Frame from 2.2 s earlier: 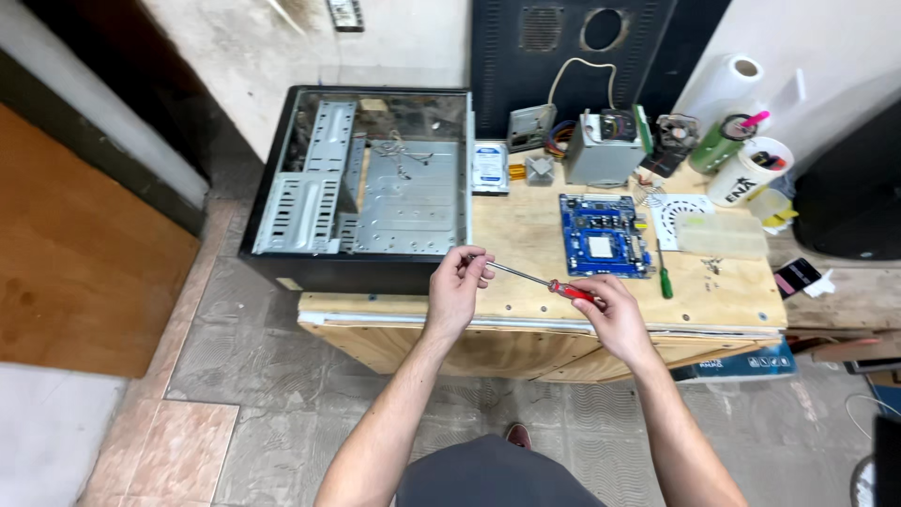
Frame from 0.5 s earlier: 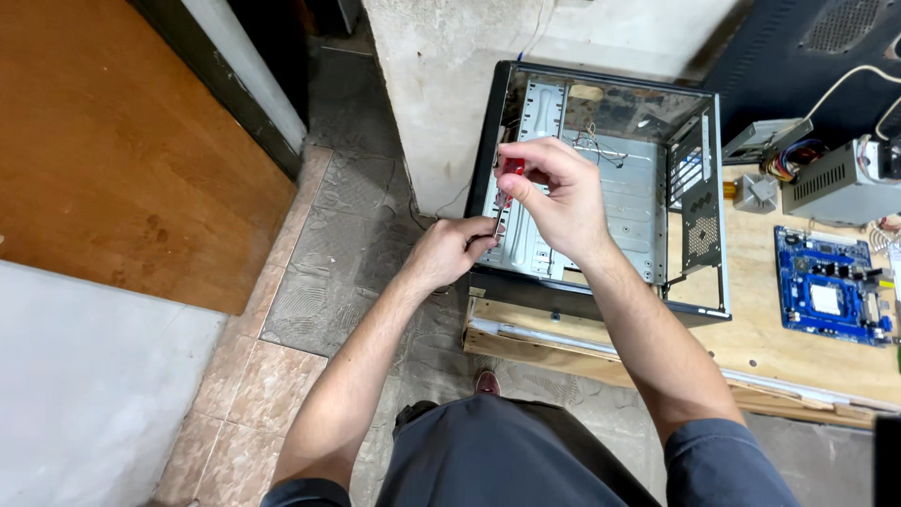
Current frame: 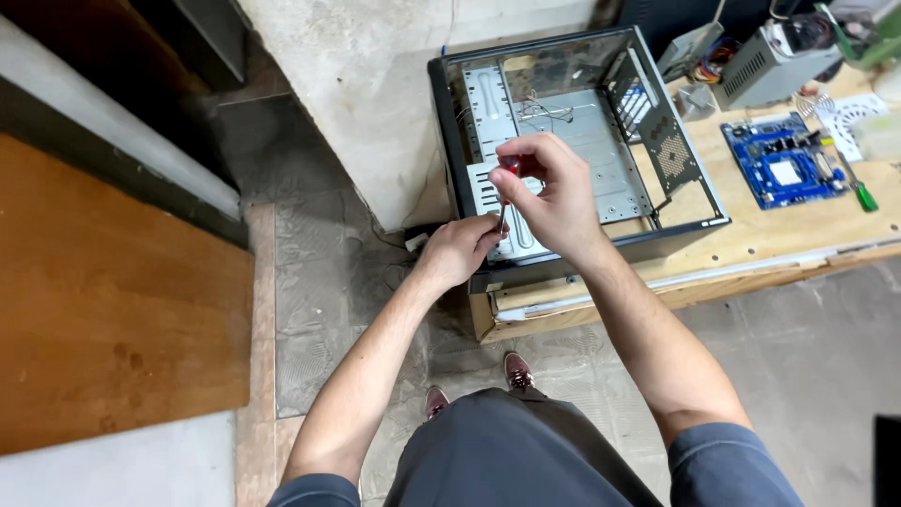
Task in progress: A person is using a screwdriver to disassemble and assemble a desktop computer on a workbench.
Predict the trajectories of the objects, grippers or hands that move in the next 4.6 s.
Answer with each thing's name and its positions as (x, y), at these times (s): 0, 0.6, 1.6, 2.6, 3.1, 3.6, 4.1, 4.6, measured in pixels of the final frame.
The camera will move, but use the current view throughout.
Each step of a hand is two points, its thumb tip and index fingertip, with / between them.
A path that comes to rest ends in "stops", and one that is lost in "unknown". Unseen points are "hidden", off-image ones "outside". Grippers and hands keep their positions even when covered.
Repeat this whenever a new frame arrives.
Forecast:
red-handled screwdriver: (507, 186) (498, 239) (510, 211) stops
left hand: (501, 238)/(502, 234) (504, 225)/(514, 229) (511, 223)/(518, 220) (522, 228)/(509, 220) (514, 221)/(520, 219) (522, 225)/(509, 222) (509, 219)/(516, 221) (517, 221)/(511, 221)
right hand: (489, 175)/(497, 149) (486, 146)/(483, 182) (500, 192)/(513, 181) (497, 204)/(509, 182) (515, 203)/(502, 193) (498, 191)/(511, 177) (513, 204)/(505, 184) (499, 192)/(509, 171)

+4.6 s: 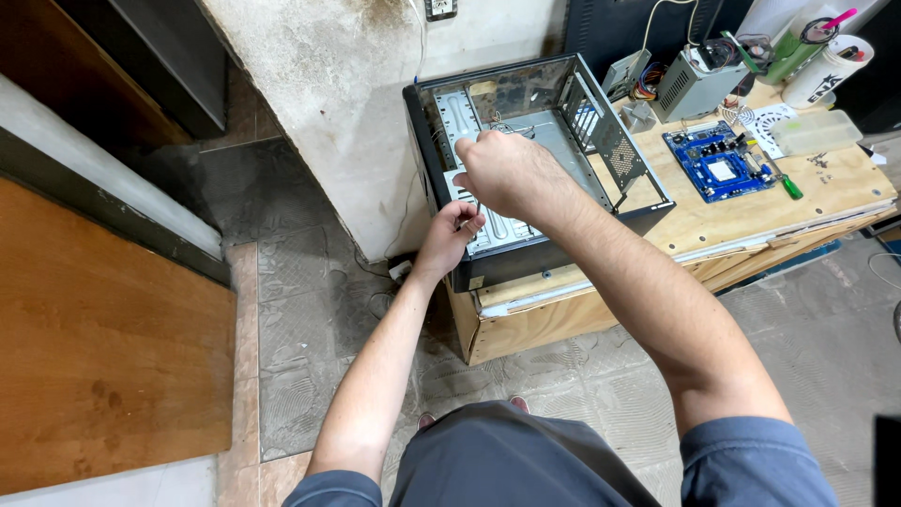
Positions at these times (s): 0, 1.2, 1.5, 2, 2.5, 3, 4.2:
red-handled screwdriver: (477, 206) (477, 206) (473, 208) (458, 181) (434, 193) (437, 198) (775, 254)
left hand: (485, 215)/(480, 217) (482, 214)/(481, 216) (487, 217)/(475, 220) (481, 213)/(486, 210) (479, 210)/(488, 213) (483, 215)/(491, 217) (739, 286)/(751, 285)
right hand: (463, 179)/(471, 162) (468, 186)/(470, 161) (471, 186)/(468, 165) (493, 185)/(468, 133) (502, 240)/(499, 229) (500, 239)/(500, 234) (776, 303)/(775, 291)

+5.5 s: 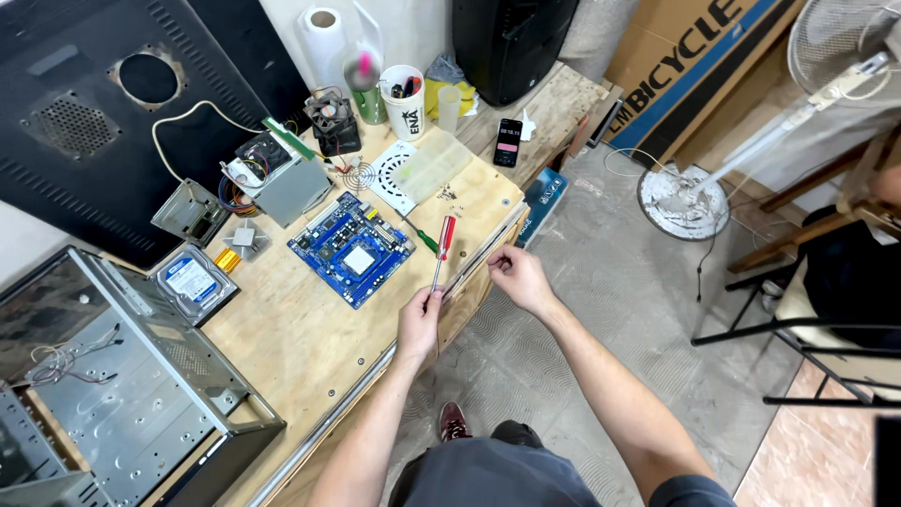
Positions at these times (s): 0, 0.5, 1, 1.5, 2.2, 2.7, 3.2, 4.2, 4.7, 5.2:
red-handled screwdriver: (442, 253) (425, 239) (416, 239) (412, 239) (422, 230) (376, 269) (311, 388) outside outside outside
left hand: (437, 292)/(444, 286) (427, 274)/(428, 267) (422, 273)/(420, 266) (419, 272)/(417, 265) (419, 266)/(425, 264) (349, 340)/(313, 335) outside outside outside outside
right hand: (490, 272)/(487, 265) (470, 216)/(471, 214) (465, 217)/(467, 214) (467, 214)/(467, 213) (458, 212)/(450, 220) (395, 257)/(404, 284) (341, 327)/(272, 374) outside outside outside

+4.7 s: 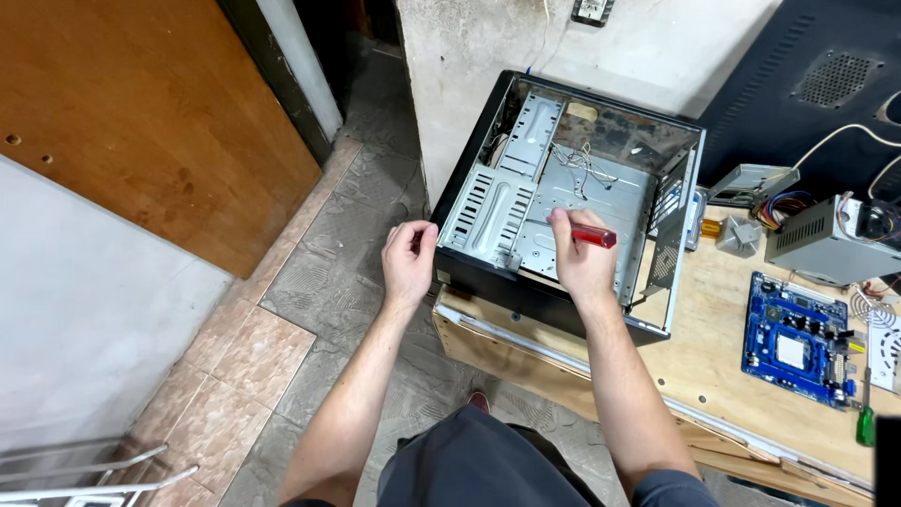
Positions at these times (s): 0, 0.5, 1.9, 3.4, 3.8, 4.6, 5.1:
red-handled screwdriver: (583, 232) (570, 226) (565, 228) (480, 262) (557, 383) (769, 460) (735, 415)
silver optical drive with yellow label: hidden hidden (434, 233) (394, 255) (509, 341) (711, 423) (723, 348)
left hand: (429, 227)/(433, 228) (463, 218)/(453, 181) (433, 265)/(450, 201) (372, 216)/(390, 207) (507, 334)/(510, 289) (687, 425)/(672, 388) (701, 354)/(672, 325)
right hand: (550, 209)/(548, 220) (554, 208)/(546, 224) (559, 212)/(543, 233) (473, 251)/(480, 235) (517, 390)/(550, 359) (757, 468)/(790, 430) (719, 419)/(748, 387)

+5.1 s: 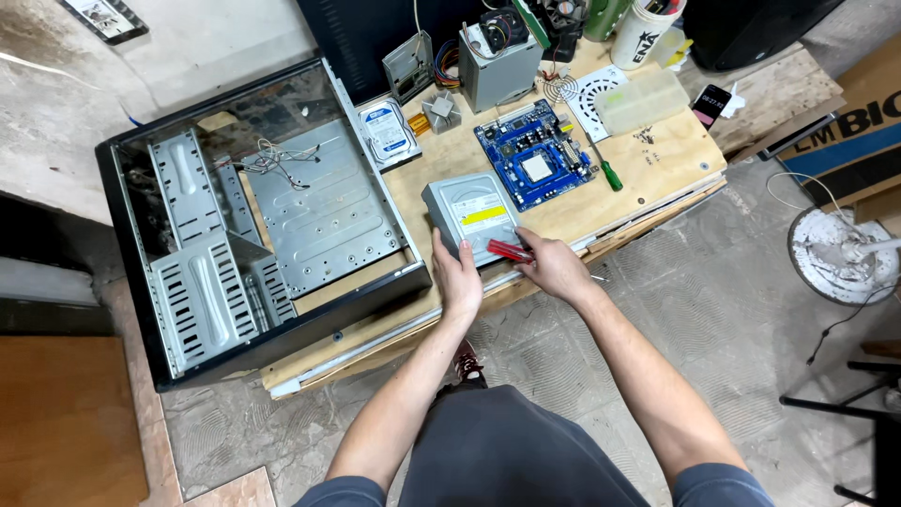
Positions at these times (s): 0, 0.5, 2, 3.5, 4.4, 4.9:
red-handled screwdriver: (524, 256) (513, 224) (616, 209) (372, 383) (496, 389) (452, 408)
silver optical drive with yellow label: (476, 220) (468, 193) (459, 183) stops
left hand: (463, 241)/(435, 233) (484, 235)/(436, 209) (530, 294)/(538, 289) (355, 444)/(353, 427) (429, 419)/(430, 419) (389, 464)/(393, 459)
right hand: (517, 270)/(516, 229) (513, 232)/(509, 212) (667, 182)/(610, 180) (334, 423)/(320, 375) (476, 410)/(461, 362) (463, 394)/(448, 369)

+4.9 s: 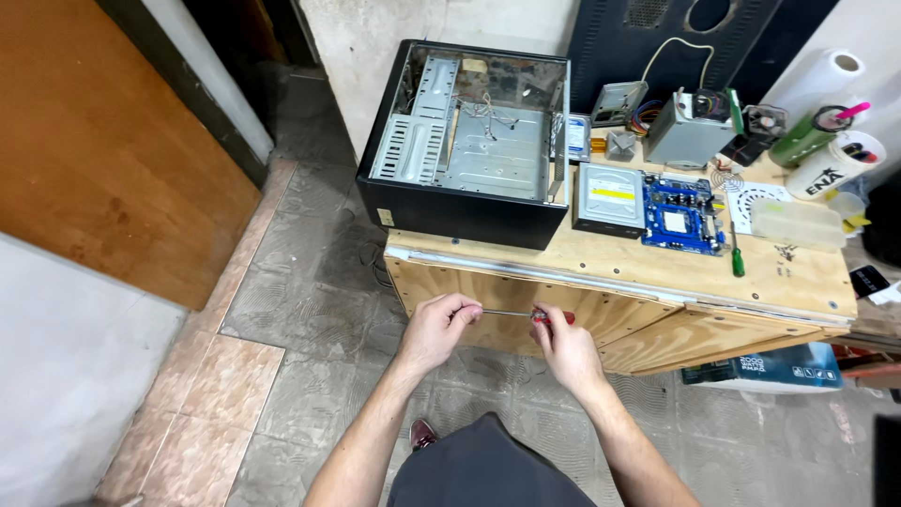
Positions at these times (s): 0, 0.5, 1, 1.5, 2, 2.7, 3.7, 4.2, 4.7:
red-handled screwdriver: (532, 315) (490, 311) (475, 305) (460, 285) (452, 229) (453, 64) (463, 76) stops
left hand: (478, 307)/(480, 309) (421, 288)/(421, 285) (396, 276)/(402, 275) (381, 257)/(385, 272) (380, 208)/(382, 222) (388, 71)/(394, 78) (416, 75)/(420, 75) stops
right hand: (537, 323)/(536, 301) (503, 326)/(512, 309) (500, 310)/(498, 304) (492, 290)/(490, 280) (490, 234)/(487, 226) (489, 46)/(485, 49) (491, 58)/(491, 64) (491, 61)/(490, 68) (488, 62)/(488, 75)

